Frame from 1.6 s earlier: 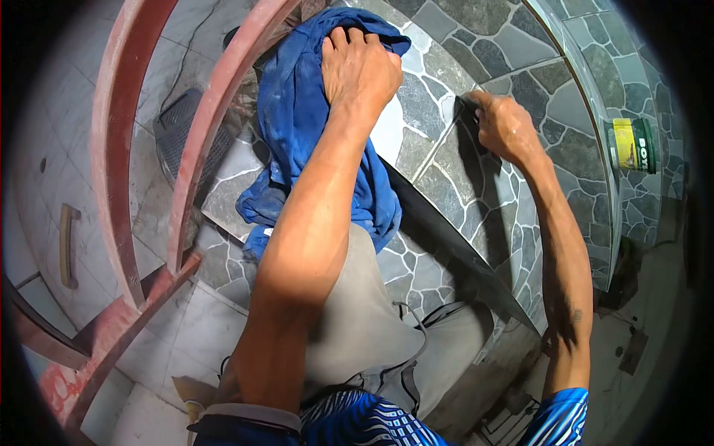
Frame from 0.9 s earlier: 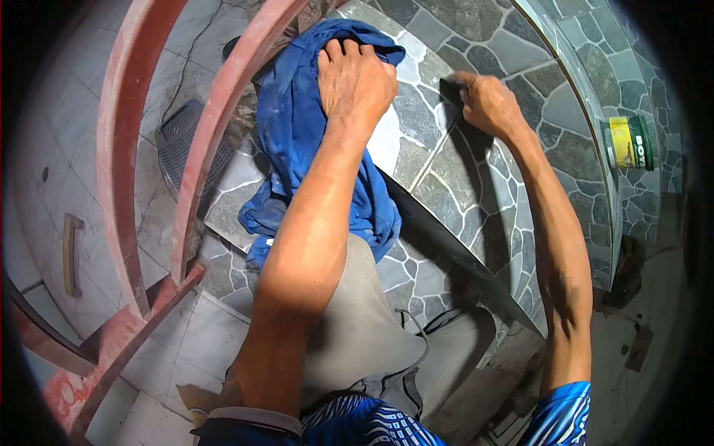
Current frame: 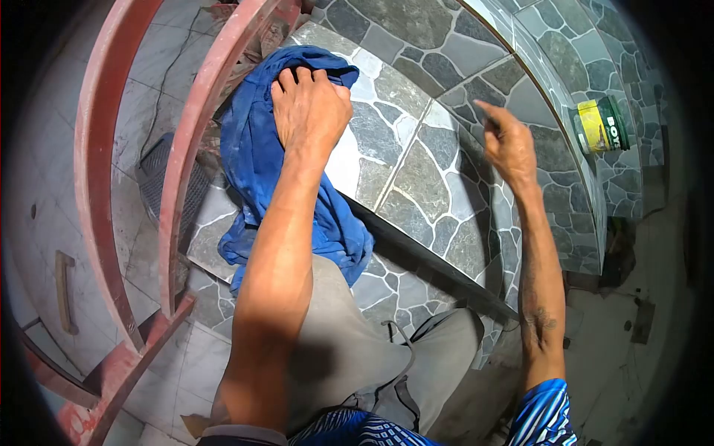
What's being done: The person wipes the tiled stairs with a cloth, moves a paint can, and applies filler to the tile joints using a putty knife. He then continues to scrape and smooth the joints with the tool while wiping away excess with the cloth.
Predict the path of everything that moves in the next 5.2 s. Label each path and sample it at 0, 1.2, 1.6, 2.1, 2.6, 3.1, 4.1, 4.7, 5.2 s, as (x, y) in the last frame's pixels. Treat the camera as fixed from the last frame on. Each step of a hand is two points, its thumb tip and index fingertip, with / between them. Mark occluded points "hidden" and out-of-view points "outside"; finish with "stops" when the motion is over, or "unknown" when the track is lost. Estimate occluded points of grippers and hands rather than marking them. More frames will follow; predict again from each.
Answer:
metal putty knife: (486, 125) (465, 118) (456, 118) (468, 125) (455, 130) (459, 129) (451, 138) (462, 134) (458, 129)
right hand: (490, 130)/(478, 106) (458, 129)/(459, 99) (456, 125)/(450, 103) (474, 134)/(470, 114) (464, 141)/(462, 121) (465, 139)/(465, 122) (461, 151)/(450, 126) (474, 137)/(461, 123) (471, 135)/(456, 119)

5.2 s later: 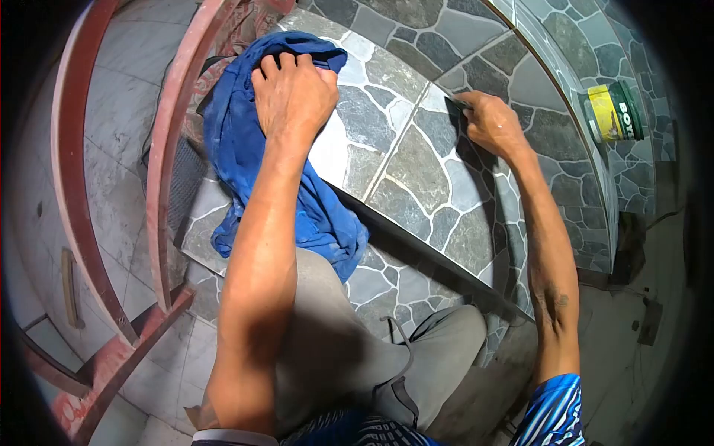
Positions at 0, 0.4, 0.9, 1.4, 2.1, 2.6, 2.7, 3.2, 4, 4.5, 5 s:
metal putty knife: (459, 113) (448, 128) (451, 122) (454, 118) (452, 126) (438, 124) (429, 143) (428, 132) (440, 101) (392, 165) (396, 151)
right hand: (472, 120)/(456, 102) (467, 133)/(447, 114) (462, 117)/(450, 107) (472, 123)/(451, 107) (463, 131)/(446, 112) (453, 132)/(430, 116) (447, 137)/(425, 122) (443, 143)/(433, 126) (450, 108)/(443, 93) (410, 167)/(391, 148) (412, 156)/(410, 142)

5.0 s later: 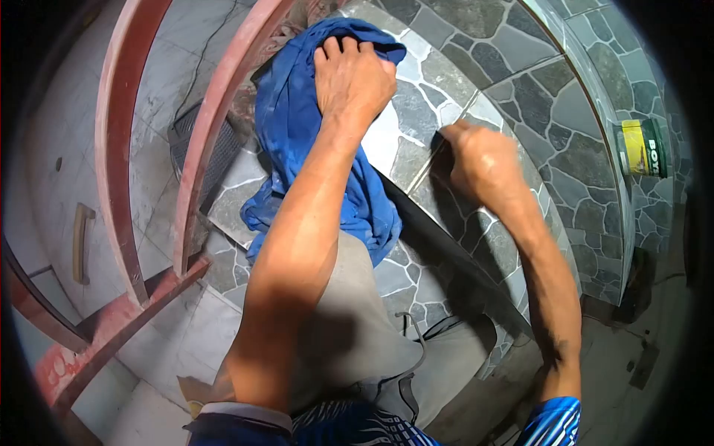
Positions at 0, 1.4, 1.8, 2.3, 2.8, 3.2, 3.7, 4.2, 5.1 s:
blue cloth: (303, 139) (303, 143) (302, 141) (303, 142) (303, 141) (336, 146) (362, 201) (416, 230) (365, 221)
metal putty knife: (444, 151) (435, 165) (425, 181) (419, 187) (423, 171) (523, 177) (518, 233) (485, 248) (545, 260)
left hand: (381, 58)/(361, 47) (380, 61)/(362, 52) (380, 60)/(360, 51) (380, 61)/(362, 51) (379, 60)/(360, 49) (376, 47)/(362, 41) (405, 82)/(402, 87) (463, 206)/(469, 180) (333, 106)/(368, 103)
right hand: (458, 157)/(458, 143) (449, 182)/(446, 163) (439, 190)/(439, 175) (440, 189)/(419, 170) (432, 179)/(435, 173) (520, 157)/(516, 145) (533, 204)/(522, 198) (492, 220)/(486, 179) (532, 255)/(548, 244)

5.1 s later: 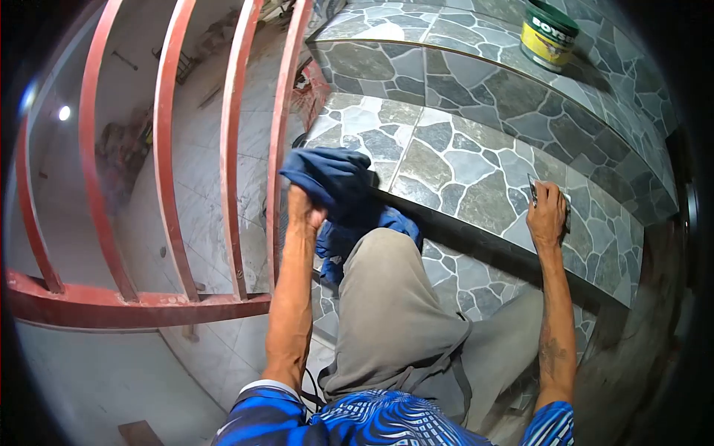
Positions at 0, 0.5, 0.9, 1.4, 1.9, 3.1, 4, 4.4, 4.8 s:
blue cloth: (344, 204) (350, 205) (356, 195) (353, 189) (349, 186) (346, 183) stops
left hand: (300, 158)/(323, 152) (333, 150)/(334, 138) (367, 119)/(355, 124) (369, 131)/(360, 133) (373, 122)/(368, 122) (356, 130)/(362, 122) (384, 117)/(379, 116) (384, 121)/(384, 114) (376, 115)/(371, 109)

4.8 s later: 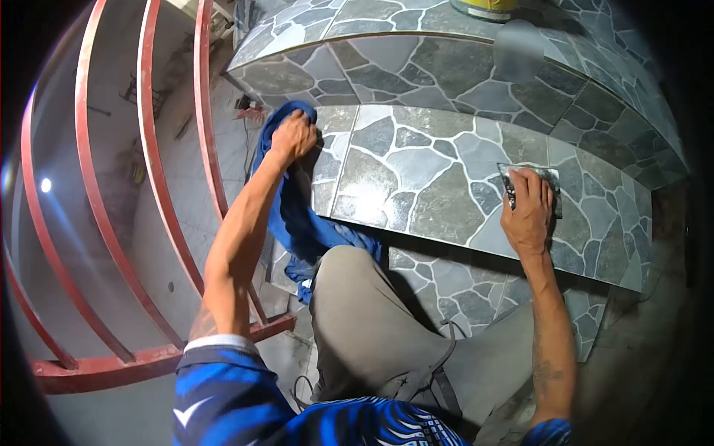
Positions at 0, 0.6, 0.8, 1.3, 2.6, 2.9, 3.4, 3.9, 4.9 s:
blue cloth: (295, 206) (289, 206) (288, 207) (285, 207) (285, 209) (289, 209) (286, 209) (293, 184) (306, 184)
left hand: (309, 130)/(305, 123) (298, 137)/(301, 125) (297, 144)/(298, 136) (284, 138)/(283, 125) (272, 140)/(277, 128) (296, 137)/(295, 120) (293, 141)/(307, 128) (354, 135)/(351, 122) (352, 197)/(357, 162)

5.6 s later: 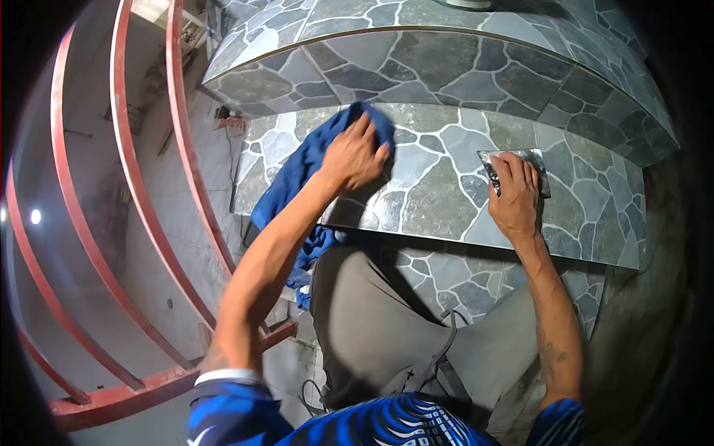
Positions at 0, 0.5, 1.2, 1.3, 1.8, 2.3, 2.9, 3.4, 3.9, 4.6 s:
blue cloth: (307, 178) (300, 181) (314, 177) (305, 183) (309, 185) (320, 176) (331, 191) (378, 188) (389, 187) (360, 198)
metal putty knife: (514, 172) (517, 174) (517, 173) (518, 173) (518, 174) (519, 173) (569, 207) (584, 208) (584, 207) (577, 204)
left hand: (383, 148)/(371, 120) (364, 136)/(360, 115) (389, 154)/(390, 131) (372, 141)/(369, 119) (368, 161)/(373, 130) (380, 144)/(371, 115) (371, 156)/(403, 133) (422, 147)/(439, 123) (437, 136)/(452, 118) (408, 146)/(417, 129)
right hand: (491, 187)/(492, 160) (496, 188)/(498, 161) (494, 181)/(498, 156) (496, 186)/(499, 161) (497, 189)/(500, 164) (497, 186)/(500, 161) (558, 206)/(560, 185) (570, 210)/(574, 191) (573, 208)/(576, 190) (568, 203)/(572, 185)

